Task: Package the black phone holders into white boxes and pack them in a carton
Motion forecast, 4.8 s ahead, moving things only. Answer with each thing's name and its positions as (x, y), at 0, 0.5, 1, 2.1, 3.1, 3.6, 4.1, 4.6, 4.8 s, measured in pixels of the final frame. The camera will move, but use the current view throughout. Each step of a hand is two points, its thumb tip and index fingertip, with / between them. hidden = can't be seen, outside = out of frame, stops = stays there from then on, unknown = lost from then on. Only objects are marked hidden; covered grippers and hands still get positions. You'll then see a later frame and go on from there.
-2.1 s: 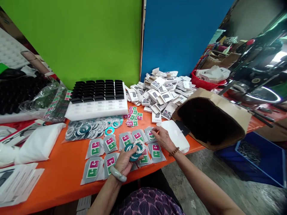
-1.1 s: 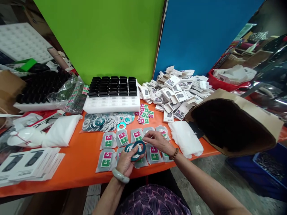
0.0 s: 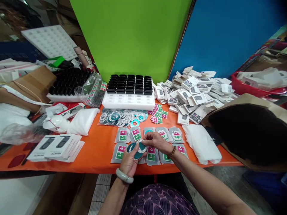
stack of teal and white rings: (136, 150) (125, 152) (122, 156) (113, 170) (124, 174) (121, 176) (126, 175) (140, 170) (143, 170)
white ring: (142, 147) (136, 135) stops
teal ring: hidden (133, 146) (130, 148) (123, 135) stops
teal ring: hidden hidden hidden (122, 160) (120, 152) stops
teal ring: hidden hidden hidden hidden (132, 166) (137, 156) (136, 153) stops
teal ring: hidden hidden hidden hidden hidden (130, 168) (135, 168) (152, 152) (152, 153)
left hand: (141, 143)/(139, 143) (130, 147)/(129, 146) (126, 149)/(126, 148) (118, 161)/(120, 159) (130, 165)/(130, 162) (128, 167)/(127, 166) (133, 166)/(132, 166) (141, 161)/(143, 160) (146, 162)/(146, 161)
right hand: (141, 143)/(145, 143) (135, 133)/(139, 134) (132, 134)/(133, 135) (121, 157)/(124, 155) (133, 163)/(137, 162) (139, 153)/(141, 153) (140, 154)/(140, 154) (154, 149)/(155, 149) (155, 149)/(153, 148)

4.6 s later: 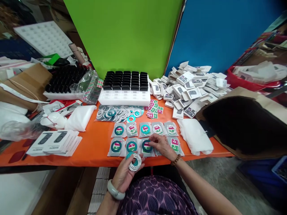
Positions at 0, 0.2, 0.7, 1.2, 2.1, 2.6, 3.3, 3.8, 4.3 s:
stack of teal and white rings: (134, 161) (137, 161) (146, 156) (144, 156) (141, 144) (107, 123) (101, 125) stops
white ring: hidden (140, 159) (153, 153) (161, 145) stops
teal ring: hidden hidden hidden (149, 155) (175, 144) stops
left hand: (136, 153)/(138, 152) (139, 153)/(141, 153) (151, 148)/(151, 148) (149, 149)/(148, 150) (144, 136)/(142, 136) (110, 116)/(109, 120) (101, 123)/(96, 121) (106, 141)/(105, 138) (114, 139)/(112, 131)
right hand: (149, 143)/(150, 142) (149, 142)/(148, 141) (153, 149)/(154, 148) (164, 140)/(165, 142) (179, 141)/(177, 140) (181, 143)/(180, 141) (184, 142)/(182, 140) (192, 160)/(189, 152) (194, 162)/(191, 154)

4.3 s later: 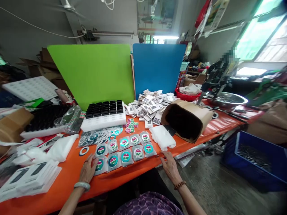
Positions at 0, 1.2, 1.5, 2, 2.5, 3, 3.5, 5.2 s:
left hand: (97, 159)/(95, 154) (113, 157)/(110, 150) (113, 157)/(109, 150) unknown
right hand: (161, 156)/(160, 152) (164, 145)/(166, 141) (163, 144)/(166, 141) (175, 131)/(175, 130) (167, 126)/(171, 125) (172, 120)/(171, 120) (152, 137)/(152, 132) (171, 111)/(171, 110)

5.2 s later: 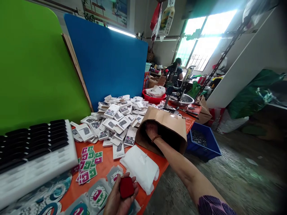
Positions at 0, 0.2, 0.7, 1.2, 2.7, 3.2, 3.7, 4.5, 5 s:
stack of red pads: (126, 187) (126, 187) (128, 183) (123, 204) (124, 200) (126, 197) (125, 197) outside outside
left hand: (124, 175)/(128, 174) (123, 174)/(128, 173) (125, 171)/(129, 171) (114, 181)/(126, 177) (122, 184)/(125, 182) (123, 182)/(127, 180) (122, 182)/(125, 181) outside/(116, 212) outside
right hand: (146, 125)/(145, 124) (147, 125)/(146, 123) (152, 134)/(151, 133) (126, 202)/(124, 198) (147, 126)/(148, 124) (148, 125)/(148, 125) (153, 130)/(154, 129) outside/(106, 211) outside

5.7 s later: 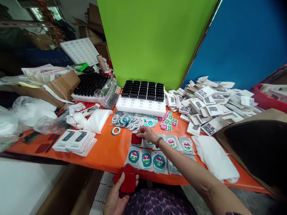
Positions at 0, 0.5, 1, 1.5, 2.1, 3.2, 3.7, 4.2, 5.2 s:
stack of red pads: (126, 180) (131, 171) (135, 169) (138, 171) (148, 169) (159, 165) (164, 162) (170, 166) (175, 169)
red square pad: hidden hidden (143, 161) (149, 140) stops
red square pad: hidden hidden hidden hidden (156, 153) (160, 140) stops
left hand: (128, 175)/(125, 167) (130, 167)/(130, 160) (136, 162)/(135, 156) (139, 166)/(139, 161) (151, 162)/(151, 158) (159, 157)/(160, 153) (168, 157)/(166, 154) (177, 162)/(171, 157) (180, 165)/(176, 158)
right hand: (137, 135)/(139, 134) (139, 135)/(139, 136) (146, 154)/(148, 152) (150, 136)/(150, 136) (160, 149)/(161, 148) (173, 143)/(174, 142) (176, 141)/(176, 139) (193, 141)/(193, 142) (198, 161)/(196, 159)

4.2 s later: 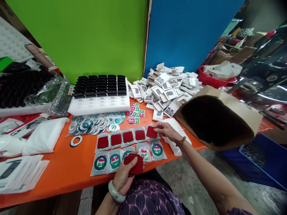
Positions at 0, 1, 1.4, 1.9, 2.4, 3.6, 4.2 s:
stack of red pads: (134, 164) (140, 164) (140, 166) (136, 167) (124, 174) (113, 187) (106, 186)
red square pad: hidden hidden hidden (142, 164) (143, 155) (141, 158) (141, 158)
left hand: (139, 157)/(136, 153) (143, 158)/(142, 151) (142, 162)/(140, 154) (142, 165)/(138, 156) (126, 170)/(126, 161) (115, 180)/(117, 175) (111, 179)/(113, 174)
right hand: (152, 131)/(154, 131) (157, 149)/(157, 146) (160, 145)/(159, 144) (144, 163)/(146, 158) (147, 153)/(147, 151) (126, 155)/(123, 155) (116, 176)/(118, 173)

